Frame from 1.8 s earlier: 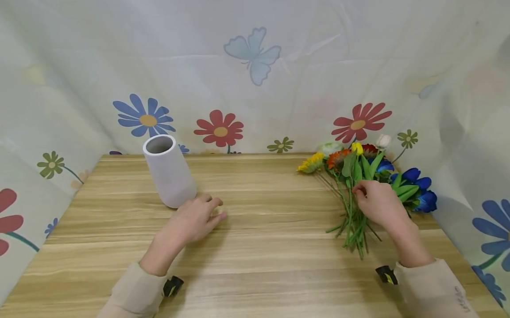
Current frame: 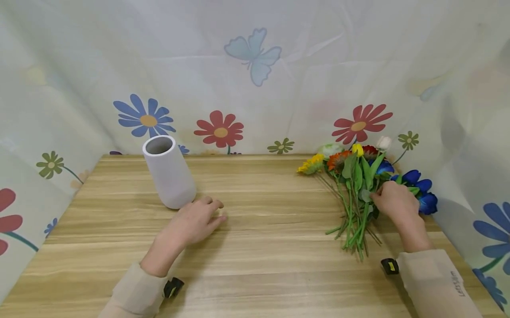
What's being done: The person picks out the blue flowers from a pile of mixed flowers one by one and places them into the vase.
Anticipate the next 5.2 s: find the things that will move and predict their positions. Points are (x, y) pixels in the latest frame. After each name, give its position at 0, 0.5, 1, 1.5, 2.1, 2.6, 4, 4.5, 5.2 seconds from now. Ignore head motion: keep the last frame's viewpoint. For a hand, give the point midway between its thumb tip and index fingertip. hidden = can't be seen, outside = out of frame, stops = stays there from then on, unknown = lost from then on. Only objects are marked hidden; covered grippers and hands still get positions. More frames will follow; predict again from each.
blue rose: (385, 168) (384, 169) (384, 169) (385, 164) (383, 153) (381, 143) (316, 154) (299, 156) (283, 158)
left hand: (228, 212) (227, 212) (229, 211) (229, 211) (230, 211) (231, 212) (248, 210) (261, 212) (277, 208)
right hand: (375, 200) (376, 200) (376, 198) (380, 194) (380, 187) (375, 172) (318, 183) (302, 185) (285, 189)

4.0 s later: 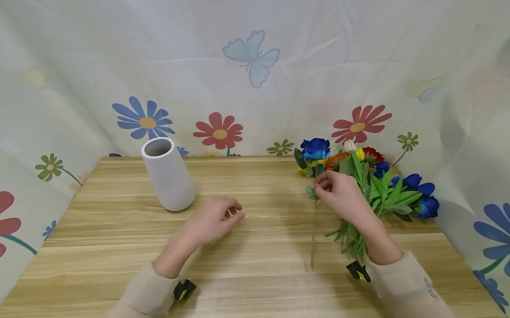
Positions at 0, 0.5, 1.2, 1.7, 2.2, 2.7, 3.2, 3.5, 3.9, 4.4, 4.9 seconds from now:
blue rose: (315, 155) (298, 157) (281, 159) (277, 158) (274, 158) (272, 156) (268, 153) (265, 150) stops
left hand: (248, 212) (260, 214) (276, 210) (281, 210) (279, 209) (277, 206) (276, 202) (275, 199) (274, 197) (273, 192) (272, 192)
right hand: (317, 185) (301, 187) (284, 190) (279, 191) (277, 192) (281, 187) (279, 198) (273, 209) (271, 218) stops

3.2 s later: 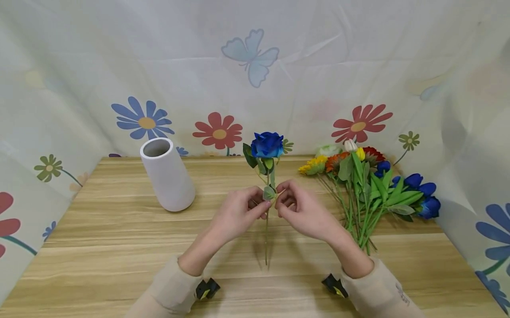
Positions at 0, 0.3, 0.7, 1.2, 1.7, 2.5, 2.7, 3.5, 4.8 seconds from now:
blue rose: (267, 153) (264, 150) (262, 148) (263, 147) (264, 147) (272, 147) (278, 150) (293, 164) (290, 148)
left hand: (275, 202) (274, 199) (273, 197) (273, 192) (271, 192) (265, 190) (264, 189) (259, 184) (249, 160)
right hand: (279, 198) (272, 209) (270, 218) (270, 219) (268, 219) (277, 216) (281, 215) (295, 215) (301, 213)

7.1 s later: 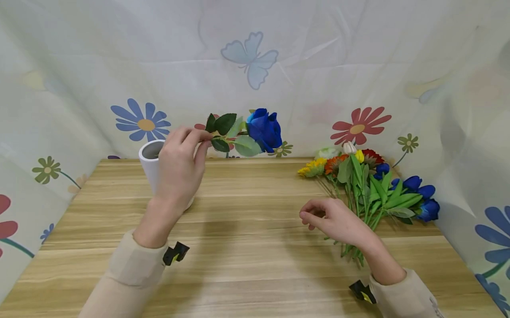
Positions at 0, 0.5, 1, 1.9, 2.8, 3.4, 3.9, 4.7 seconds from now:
blue rose: (257, 132) (242, 117) (228, 107) (197, 100) (195, 108) (190, 112) (186, 113) (180, 118)
left hand: (216, 140) (205, 134) (196, 132) (180, 137) (179, 141) (177, 145) (179, 141) (174, 146)

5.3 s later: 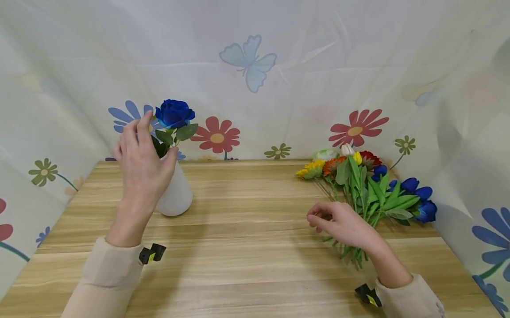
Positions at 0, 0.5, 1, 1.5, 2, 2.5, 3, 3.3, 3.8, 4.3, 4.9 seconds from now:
blue rose: (173, 120) (178, 119) (171, 124) (163, 122) (154, 121) (154, 122) (152, 122) stops
left hand: (172, 131) (186, 124) (175, 126) (168, 126) (158, 126) (156, 127) (152, 125) (150, 124) (151, 122) (147, 116) (155, 117)
right hand: (310, 216) (311, 216) (310, 216) (313, 216) (328, 211) (357, 196) (372, 196) (376, 203) (381, 206) (381, 208) (379, 216)

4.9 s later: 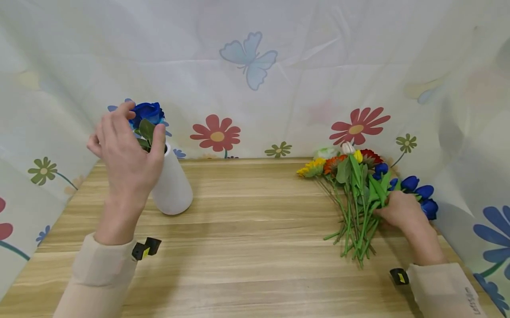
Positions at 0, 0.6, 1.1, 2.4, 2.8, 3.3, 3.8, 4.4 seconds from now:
blue tulip: (380, 187) (381, 188) (385, 187) (377, 184) (368, 179) (349, 174) (328, 169) (298, 169)
left hand: (155, 115) (161, 119) (163, 120) (190, 137) (209, 152) (226, 169) (238, 181) (250, 192)
right hand: (380, 215) (384, 213) (392, 197) (375, 196) (370, 196) (354, 193) (335, 192) (305, 195)

